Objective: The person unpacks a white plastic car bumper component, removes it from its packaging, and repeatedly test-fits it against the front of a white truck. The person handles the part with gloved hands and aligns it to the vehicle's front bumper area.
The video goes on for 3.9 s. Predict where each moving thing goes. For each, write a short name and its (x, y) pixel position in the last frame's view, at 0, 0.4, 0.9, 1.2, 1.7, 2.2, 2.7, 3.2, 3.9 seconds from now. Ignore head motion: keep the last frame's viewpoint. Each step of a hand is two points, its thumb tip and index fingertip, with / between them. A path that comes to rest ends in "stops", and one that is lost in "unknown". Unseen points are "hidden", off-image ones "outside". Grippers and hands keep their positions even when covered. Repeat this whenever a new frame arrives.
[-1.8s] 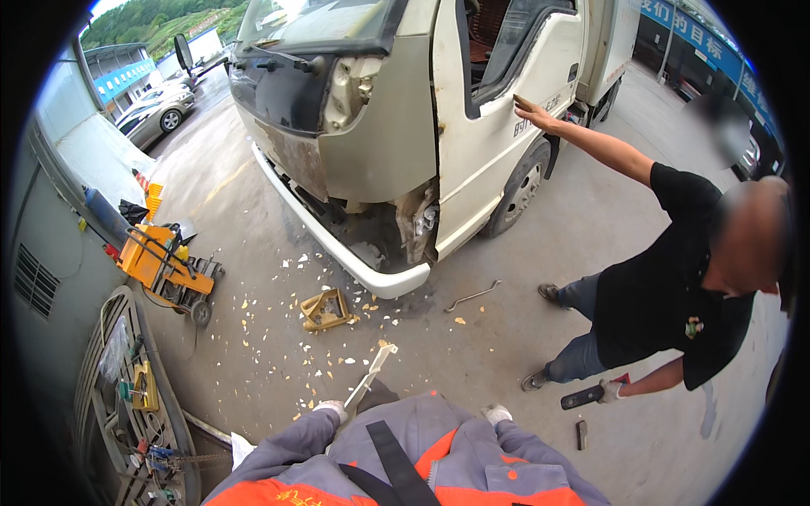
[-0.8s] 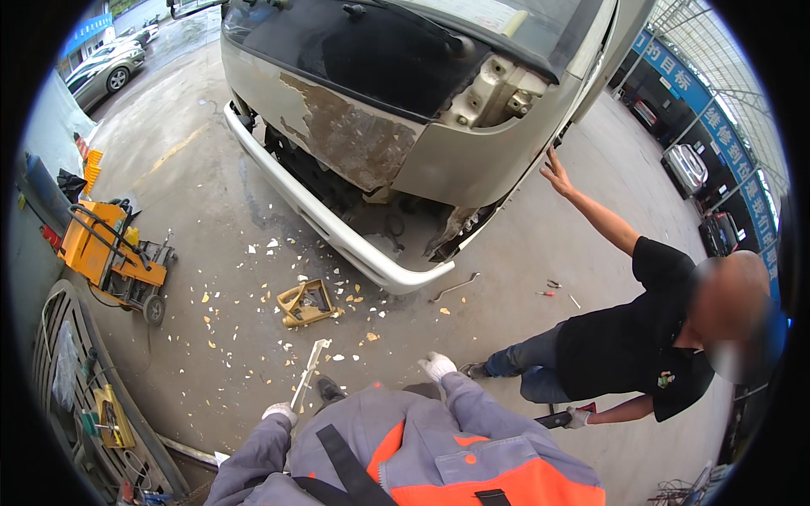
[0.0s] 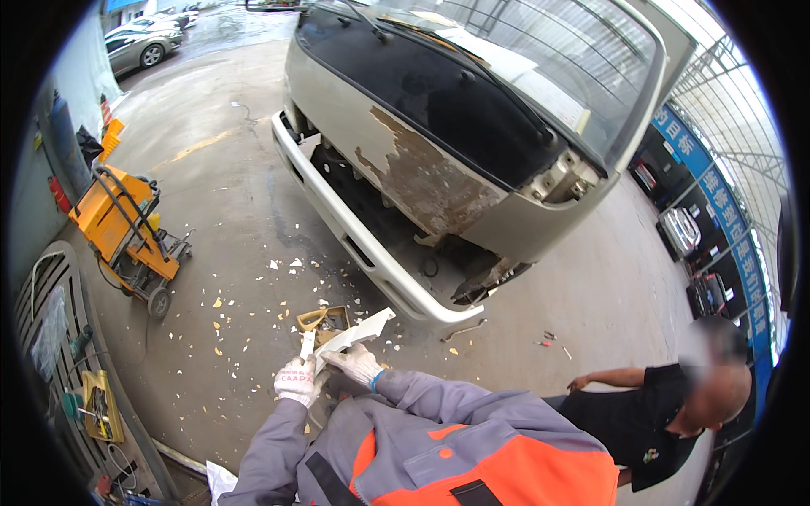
large curved white plastic bumper panel: (342, 342) (266, 303) (188, 256) (185, 233) (150, 245) (152, 263) (156, 261) (171, 267) (170, 261)
narrow white plastic trim strip with holes: (308, 347) (191, 346) (144, 335) (126, 291) (117, 263) (124, 225) (133, 229) (148, 247) (151, 252)
left hand: (321, 379)/(311, 360) (188, 364)/(185, 357) (136, 365)/(139, 350) (119, 321)/(126, 303) (122, 271)/(129, 263) (124, 233)/(131, 223) (133, 228)/(140, 230) (145, 248)/(152, 249) (153, 250)/(152, 249)
right hand: (327, 363)/(335, 351) (268, 308)/(272, 309) (198, 240)/(205, 237) (199, 188)/(204, 187) (191, 174)/(178, 169) (195, 186)/(186, 178) (201, 183)/(189, 182) (204, 217)/(190, 231) (198, 221)/(190, 221)

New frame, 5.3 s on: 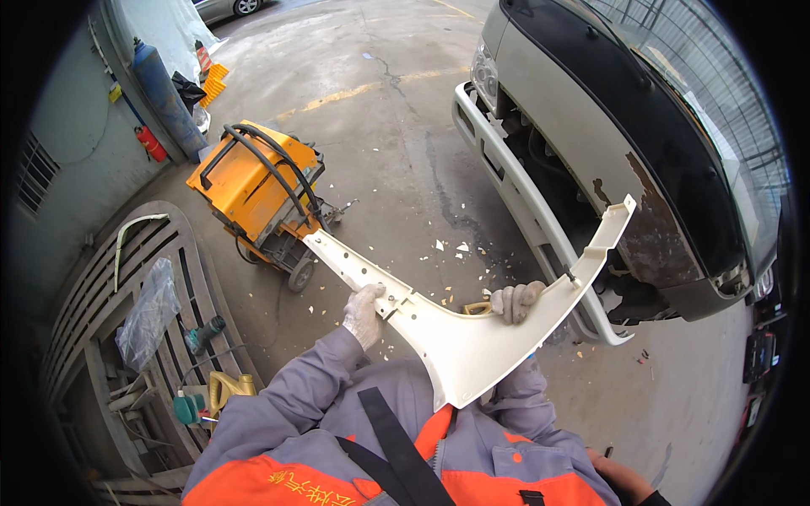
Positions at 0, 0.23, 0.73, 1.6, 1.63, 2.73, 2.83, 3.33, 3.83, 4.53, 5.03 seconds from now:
large curved white plastic bumper panel: (494, 342) (479, 343) (468, 371) (437, 388) (435, 388) (409, 253) (412, 220) (385, 120) (393, 78) (390, 42) (375, 34)
narrow white plastic trim strip with holes: (356, 271) (339, 240) (336, 234) (329, 215) (323, 215) (334, 125) (335, 110) (321, 76) (374, 29) (377, 17) (416, 27)
left hand: (380, 290)/(384, 281) (372, 276)/(389, 252) (367, 285)/(389, 259) (331, 250)/(371, 235) (317, 242)/(361, 226) (331, 153)/(363, 158) (336, 134)/(362, 142) (334, 87)/(345, 96) (380, 44)/(378, 48) (382, 23)/(381, 30) (391, 36)/(393, 37)
right hand: (546, 298)/(528, 303) (533, 301)/(517, 306) (617, 329)/(606, 313) (386, 321)/(406, 325) (383, 322)/(404, 325) (363, 215)/(372, 224) (378, 196)/(385, 200) (434, 118)/(426, 111) (417, 96)/(418, 96) (406, 48)/(409, 52) (392, 55)/(403, 63)

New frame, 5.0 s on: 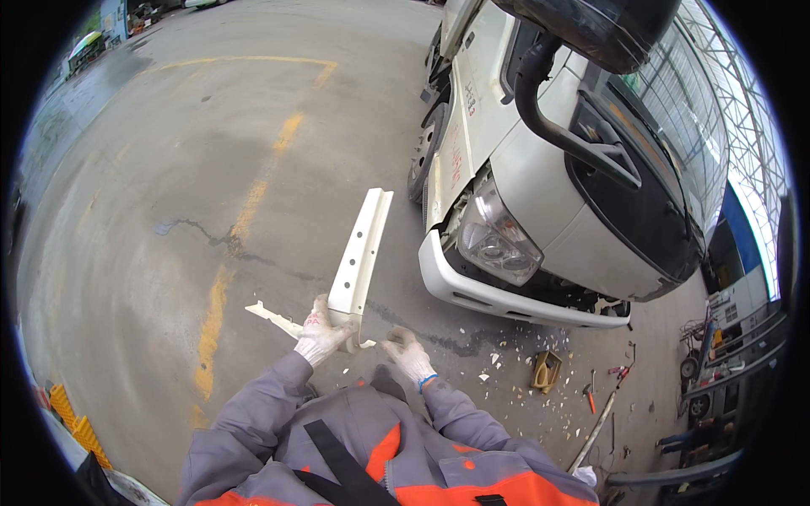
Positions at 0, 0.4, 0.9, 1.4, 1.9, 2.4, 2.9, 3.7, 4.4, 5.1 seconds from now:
large curved white plastic bumper panel: (299, 331) (318, 322) (366, 299) (417, 291) (420, 263) (409, 240) (372, 246) (401, 247) (418, 243) (423, 233)
narrow white plastic trim strip with holes: (359, 250) (443, 341) (474, 348) (505, 333) (499, 330) (474, 332) (431, 354) (467, 337) (491, 321) (502, 313)
left hand: (355, 323)/(331, 303) (387, 363)/(388, 348) (424, 364)/(437, 344) (393, 257)/(377, 221) (401, 230)/(408, 209) (395, 206)/(406, 192) (360, 211)/(375, 199) (375, 220)/(392, 209) (388, 204)/(401, 198) (391, 197)/(396, 198)
right hand: (383, 345)/(394, 332) (406, 355)/(413, 352) (445, 344)/(429, 348) (476, 326)/(472, 335) (473, 313)/(476, 322) (446, 307)/(448, 315) (398, 324)/(403, 328) (436, 314)/(440, 316) (462, 307)/(465, 314) (470, 294)/(475, 310)

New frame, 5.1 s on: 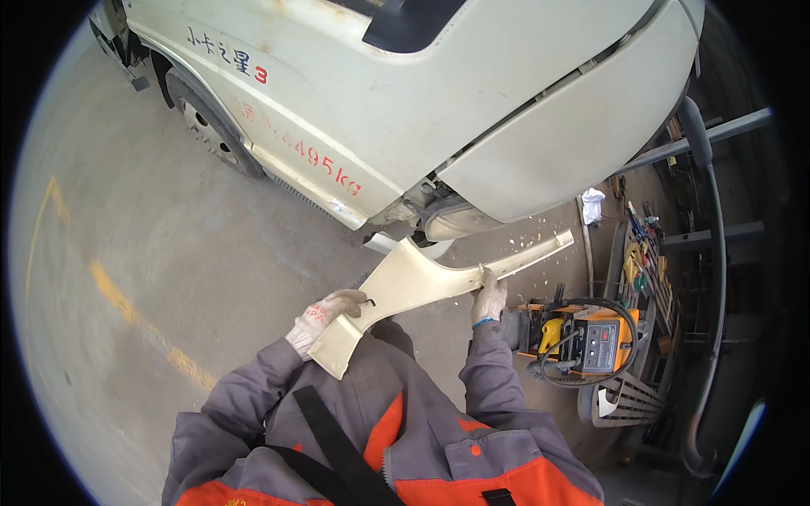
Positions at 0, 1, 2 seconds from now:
large curved white plastic bumper panel: (400, 283) (396, 289) (411, 265)
narrow white plastic trim strip with holes: (526, 257) (519, 265) (489, 232)
left hand: (356, 324)/(359, 317) (356, 327)/(365, 302) (393, 273)/(371, 243)
right hand: (489, 269)/(495, 266) (482, 275)/(482, 275) (466, 246)/(458, 245)

